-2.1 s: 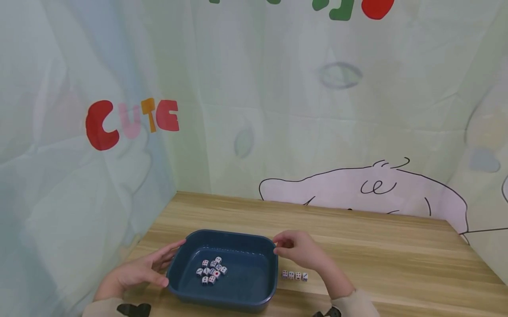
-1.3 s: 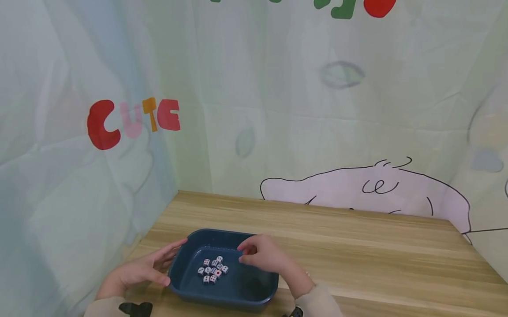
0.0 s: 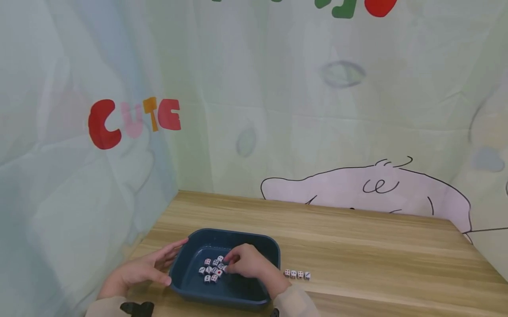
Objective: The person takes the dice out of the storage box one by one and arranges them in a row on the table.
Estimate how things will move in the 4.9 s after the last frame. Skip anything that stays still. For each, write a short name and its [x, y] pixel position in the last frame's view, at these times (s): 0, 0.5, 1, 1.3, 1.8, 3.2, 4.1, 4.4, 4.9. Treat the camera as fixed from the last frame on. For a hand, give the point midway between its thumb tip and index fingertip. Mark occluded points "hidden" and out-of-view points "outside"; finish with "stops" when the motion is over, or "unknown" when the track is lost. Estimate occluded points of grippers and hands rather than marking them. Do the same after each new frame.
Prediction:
small white die: [225, 269] [226, 269] [226, 269] [226, 269] [226, 268] [287, 254] [314, 269] [315, 273] [314, 275]
right hand: [216, 265] [218, 265] [219, 266] [218, 268] [218, 268] [274, 254] [302, 270] [302, 275] [302, 277]

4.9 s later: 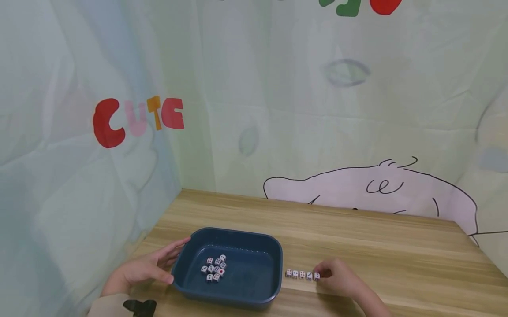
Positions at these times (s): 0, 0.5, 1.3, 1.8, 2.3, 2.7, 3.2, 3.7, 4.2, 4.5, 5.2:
right hand: [305, 277] [306, 278] [292, 248] [261, 244] [234, 250] [221, 256] [214, 260] [212, 267] [213, 269] stops

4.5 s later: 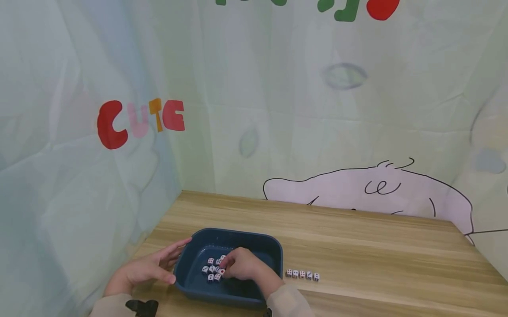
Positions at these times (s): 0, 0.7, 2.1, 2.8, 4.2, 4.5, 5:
small white die with red dot: [222, 272] [223, 271] [236, 263] [273, 249] [323, 274] stops
right hand: [214, 271] [213, 272] [228, 263] [262, 249] [312, 275] stops

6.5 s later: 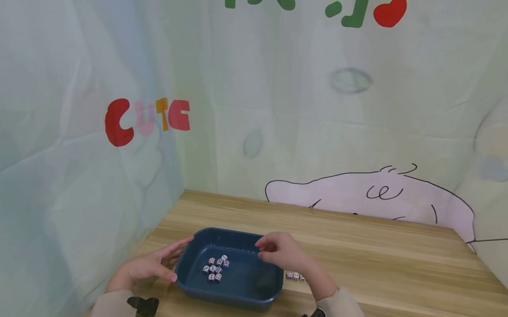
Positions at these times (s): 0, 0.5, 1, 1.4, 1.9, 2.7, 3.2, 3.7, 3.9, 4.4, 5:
small white die: [218, 276] [218, 276] [218, 276] [218, 276] [217, 278] [218, 278] [227, 274] [246, 264] [257, 260] [288, 258] [324, 267]
right hand: [248, 250] [224, 259] [213, 267] [210, 273] [209, 276] [209, 277] [218, 273] [237, 263] [246, 259] [276, 256] [310, 267]

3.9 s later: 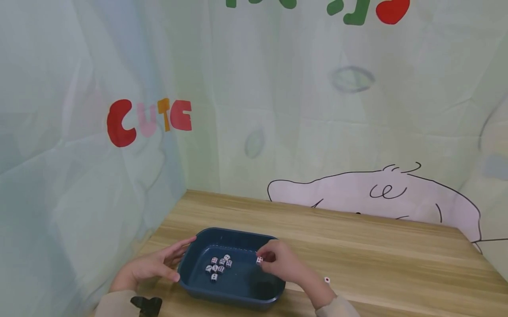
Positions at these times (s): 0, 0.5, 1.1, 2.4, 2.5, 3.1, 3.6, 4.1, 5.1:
small white die: [260, 260] [291, 258] [326, 267] [334, 281] stops
right hand: [248, 259] [278, 256] [313, 267] [322, 282] [322, 280] [308, 253] [281, 245] [252, 248] [222, 254]

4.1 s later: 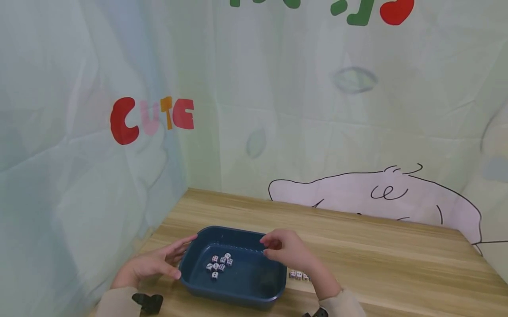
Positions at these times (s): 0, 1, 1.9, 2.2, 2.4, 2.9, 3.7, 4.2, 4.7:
small white die: [229, 262] [229, 262] [229, 262] [229, 261] [229, 261] [229, 263] [233, 258] [250, 252] [278, 254]
right hand: [253, 246] [223, 253] [221, 257] [220, 258] [220, 259] [219, 262] [223, 258] [239, 251] [266, 252]

